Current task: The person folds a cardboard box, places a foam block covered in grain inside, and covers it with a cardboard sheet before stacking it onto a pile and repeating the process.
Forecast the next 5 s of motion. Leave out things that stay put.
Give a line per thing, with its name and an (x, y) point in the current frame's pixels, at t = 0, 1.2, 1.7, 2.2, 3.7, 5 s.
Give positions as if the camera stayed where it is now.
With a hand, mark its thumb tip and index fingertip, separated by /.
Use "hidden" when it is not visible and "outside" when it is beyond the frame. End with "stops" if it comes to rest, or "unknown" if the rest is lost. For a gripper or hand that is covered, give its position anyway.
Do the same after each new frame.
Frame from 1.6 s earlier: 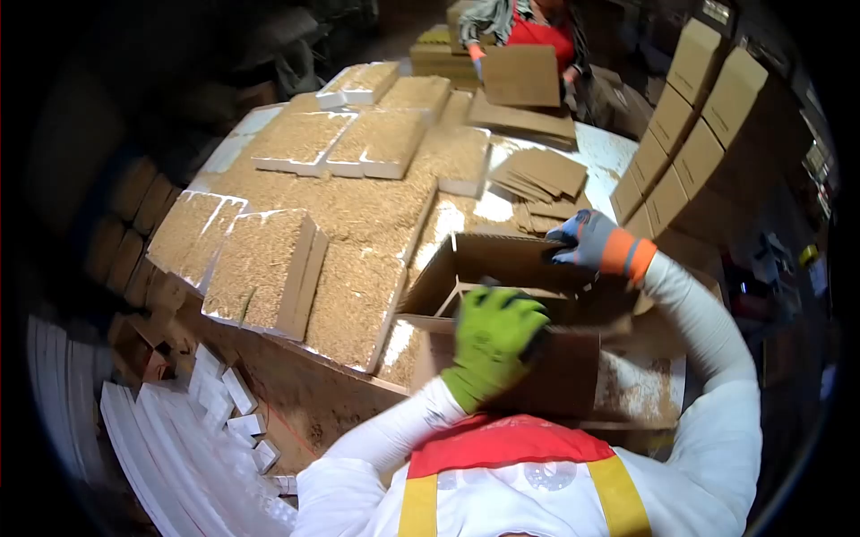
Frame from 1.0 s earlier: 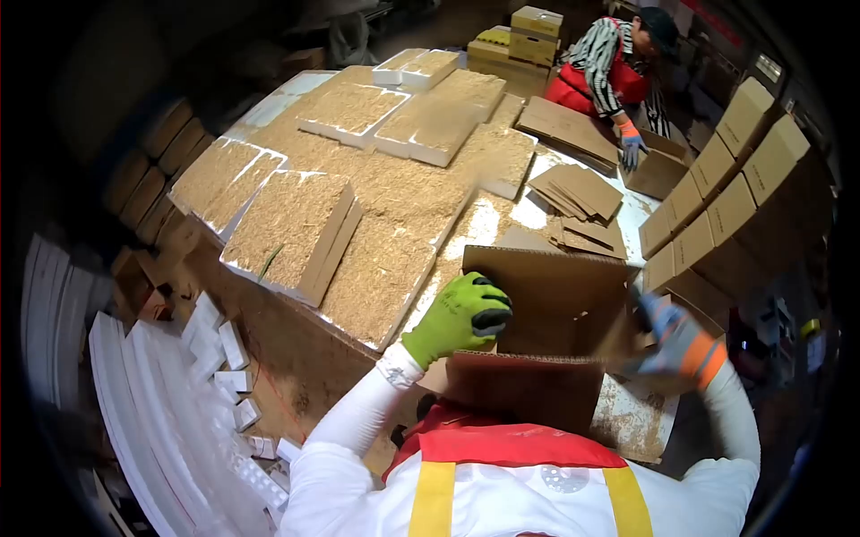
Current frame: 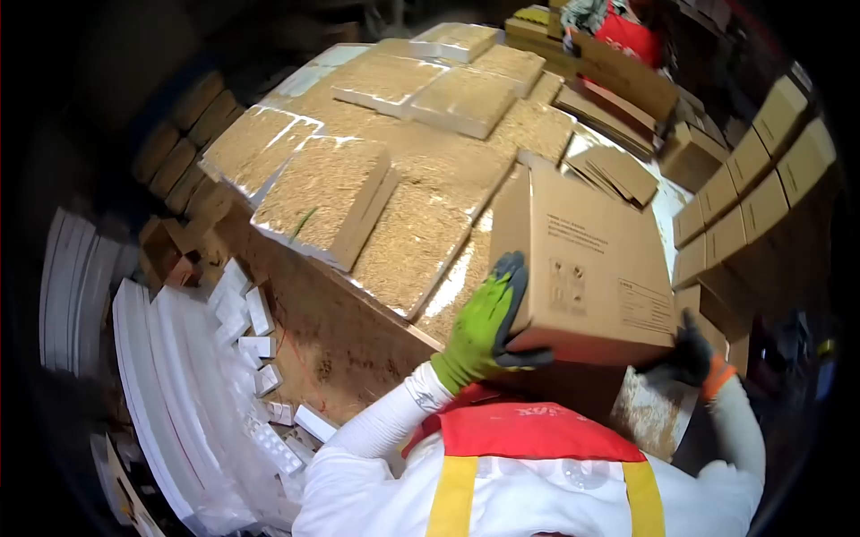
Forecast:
brown cardboard box: (585, 268) (564, 315) (617, 332) (601, 376) (548, 329) (613, 365)
grain-covered foam block: (410, 244) (417, 249) (505, 268) (566, 315) (549, 334) hidden
grain-covered foam block: (466, 176) (466, 176) (466, 176) (466, 176) (474, 175) (548, 292)
left hand: (544, 348)/(519, 270) (379, 273)/(372, 272) (372, 290)/(370, 243) (484, 303)/(468, 306) (461, 185)/(441, 211) (486, 313)/(489, 300)
right hand: (682, 314)/(652, 330) (651, 314)/(666, 283) (675, 310)/(670, 289) (653, 320)/(662, 295) (630, 322)/(627, 305) (676, 300)/(672, 280)

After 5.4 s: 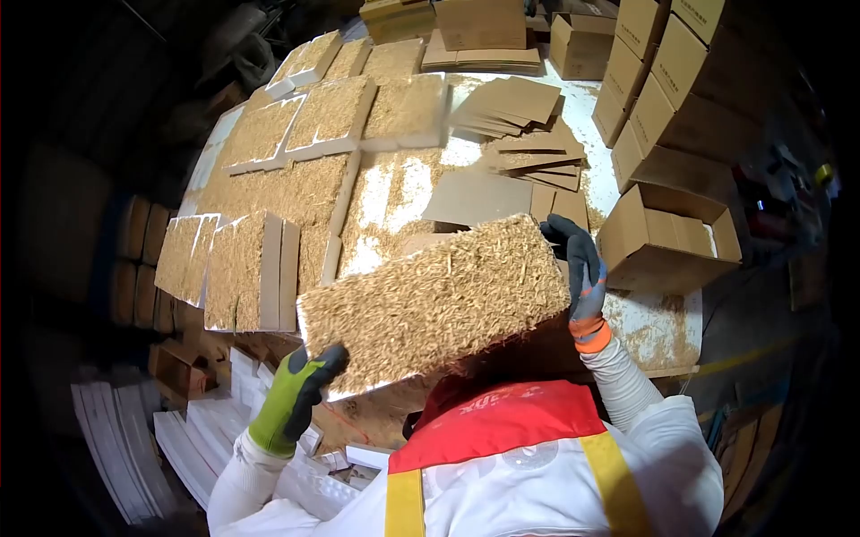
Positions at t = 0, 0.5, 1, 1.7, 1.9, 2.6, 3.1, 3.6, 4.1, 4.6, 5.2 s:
brown cardboard box: (517, 349) (517, 349) (454, 323) (385, 332) (375, 337) (434, 328) (438, 321) (413, 339) (452, 327) (576, 293) (721, 235)
grain-covered foam block: (433, 302) (447, 302) (471, 313) stops
grey-brown cardboard sheet: (478, 199) (478, 199) (469, 199) (389, 280) (393, 289) (429, 321) (408, 310) (422, 332) (457, 317) (538, 268) (712, 234)
left hand: (335, 369)/(343, 351) (373, 339)/(347, 314) (387, 358)/(387, 345) (346, 344)/(320, 304) (344, 348)/(323, 310) (398, 335)/(385, 309) (354, 326)/(384, 318) (363, 320)/(396, 314) (402, 324)/(397, 315) (409, 274)/(428, 262) (644, 226)/(637, 219)
right hand: (573, 237)/(553, 224) (554, 210)/(551, 194) (481, 232)/(485, 201) (449, 259)/(423, 253) (439, 273)/(426, 271) (485, 338)/(458, 333) (448, 304)/(427, 300) (474, 361)/(449, 335) (545, 282)/(531, 256) (626, 235)/(617, 228) (740, 266)/(742, 268)

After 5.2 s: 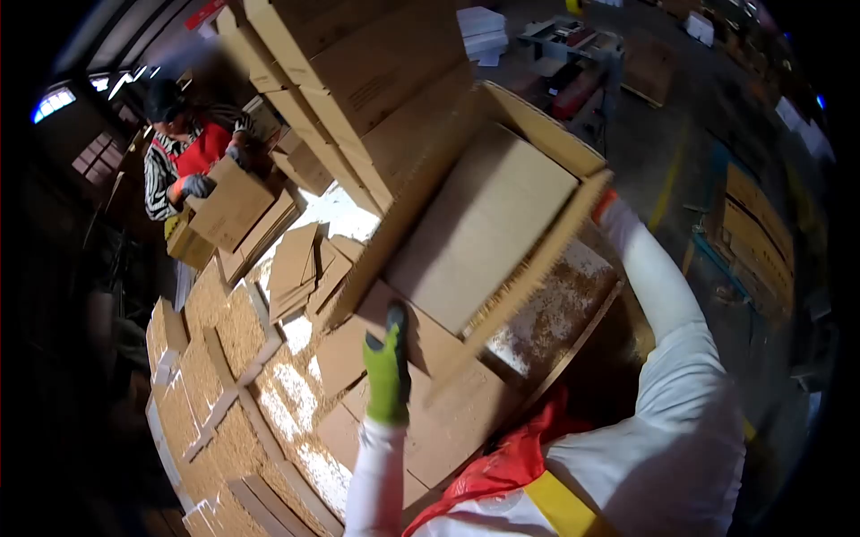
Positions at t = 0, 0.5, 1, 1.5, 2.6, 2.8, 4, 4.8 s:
brown cardboard box: (464, 248) (478, 222) (499, 211) (445, 249) stops
grey-brown cardboard sheet: (481, 228) (487, 210) (495, 174) (495, 174) hidden hidden hidden hidden
brown cardboard box: (423, 430) (423, 430) (423, 430) (423, 430) (288, 485) (293, 490) (291, 506) (321, 487)
left hand: (399, 318)/(400, 308) (399, 276)/(404, 270) (413, 270)/(431, 259) (380, 406)/(353, 397) (293, 491)/(243, 476) (309, 514)/(286, 510) (279, 511)/(249, 519) (306, 534)/(292, 526)
right hand: (564, 178)/(569, 173) (563, 145)/(564, 136) (588, 177)/(574, 171) (580, 225)/(582, 219) (271, 454)/(269, 423) (281, 439)/(266, 414) (303, 444)/(261, 420) (334, 383)/(319, 367)

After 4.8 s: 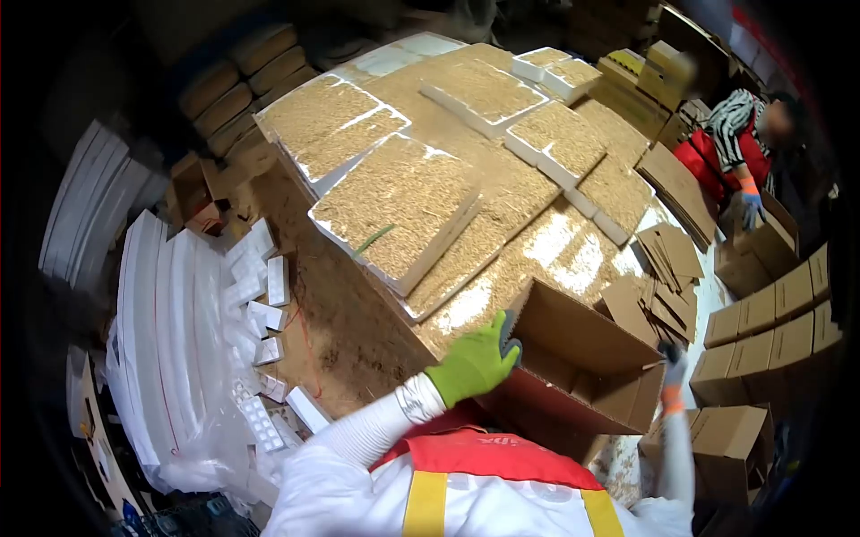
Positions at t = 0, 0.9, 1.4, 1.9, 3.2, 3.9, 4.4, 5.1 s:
brown cardboard box: (580, 365) (563, 348) (532, 416) (532, 416) (532, 416) (532, 416) (603, 371) (591, 364)
grain-covered foam block with green strip: (419, 222) (463, 235) (598, 360) (582, 375) (562, 348) hidden hidden hidden
grain-covered foam block: (446, 247) (446, 247) (446, 247) (446, 247) (461, 229) (581, 370) (561, 386) (561, 386)
brown cardboard sheet: (631, 324) (631, 324) (631, 324) (631, 324) (631, 324) (631, 324) (632, 324) (595, 357)
left hand: (515, 351)/(500, 314) (505, 357)/(500, 310) (487, 364)/(496, 324) (487, 352)/(501, 334) (416, 285)/(394, 272) (522, 340)/(520, 282) (522, 349)/(539, 304) (516, 339)/(535, 294)
right hand: (650, 354)/(661, 337) (538, 207)/(543, 201) (689, 402)/(678, 384) (662, 405)/(668, 389) (514, 181)/(528, 191) (659, 402)/(674, 402) (644, 339)/(662, 324) (669, 385)/(667, 352)

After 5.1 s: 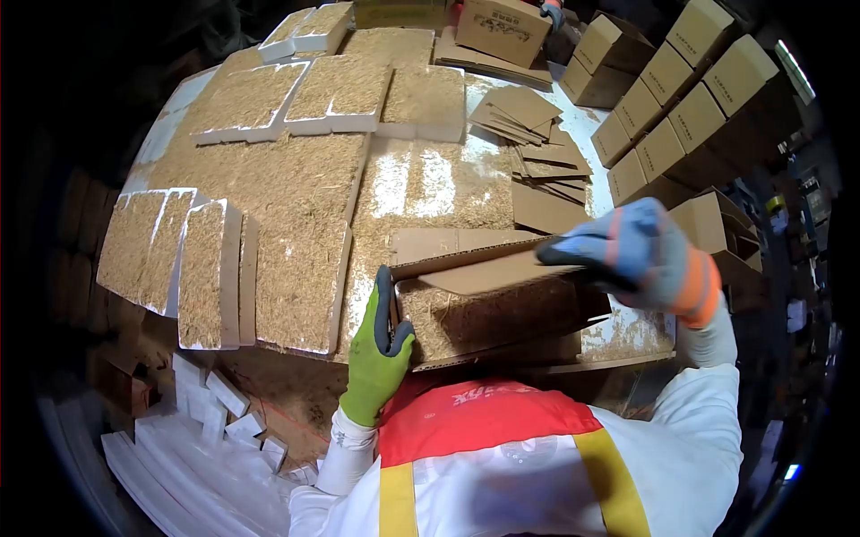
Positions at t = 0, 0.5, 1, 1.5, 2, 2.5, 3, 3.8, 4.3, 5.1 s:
brown cardboard box: (490, 306) (474, 312) (489, 307) (566, 273) (760, 210) (752, 209) (746, 208) (746, 202) (746, 225) (752, 213)
brown cardboard sheet: (500, 273) (472, 308) (464, 303) (473, 266) (775, 210) hidden hidden hidden hidden hidden
left hand: (403, 329)/(386, 276) (398, 326)/(380, 272) (424, 325)/(401, 288) (408, 288)/(417, 268) (762, 233)/(754, 213) (733, 236)/(757, 220) (719, 173)/(717, 172) (748, 189)/(742, 186) (762, 195)/(757, 177) (729, 233)/(722, 179)
right hand: (592, 277)/(563, 253) (496, 325)/(483, 315) (512, 323)/(491, 304) (620, 260)/(611, 244) (775, 243)/(771, 235) (765, 252)/(759, 241) (760, 269)/(758, 257) (755, 256)/(750, 248) (753, 281)/(748, 267) (760, 275)/(756, 262)

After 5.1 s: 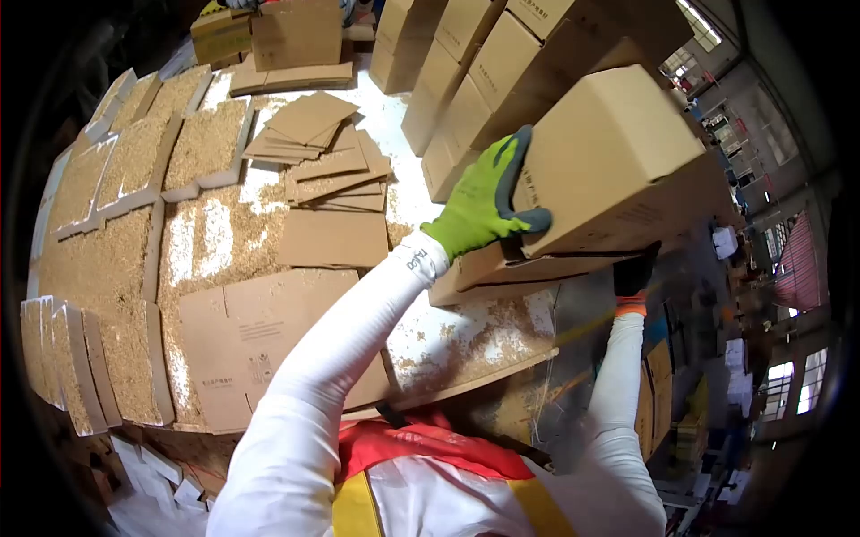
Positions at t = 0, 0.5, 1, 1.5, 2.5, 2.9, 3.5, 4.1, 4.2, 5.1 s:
brown cardboard box: (618, 168) (631, 173) (627, 183) (596, 166) (585, 170) (597, 92) (534, 64) (481, 40) (489, 57) (556, 137)
left hand: (545, 220)/(520, 132) (594, 203)/(589, 103) (608, 205)/(622, 146) (499, 179)/(481, 146) (517, 148)/(502, 133) (417, 98)/(453, 96) (429, 187)/(449, 152) (428, 146)/(423, 107) (428, 149)/(424, 113) (466, 207)/(460, 166)
right hand: (653, 244)/(644, 227) (638, 250)/(654, 241) (638, 248)/(643, 234) (661, 239)/(646, 218) (667, 219)/(672, 203) (718, 164)/(697, 138) (695, 152)/(678, 123) (550, 242)/(542, 205) (550, 237)/(540, 206) (636, 257)/(649, 247)

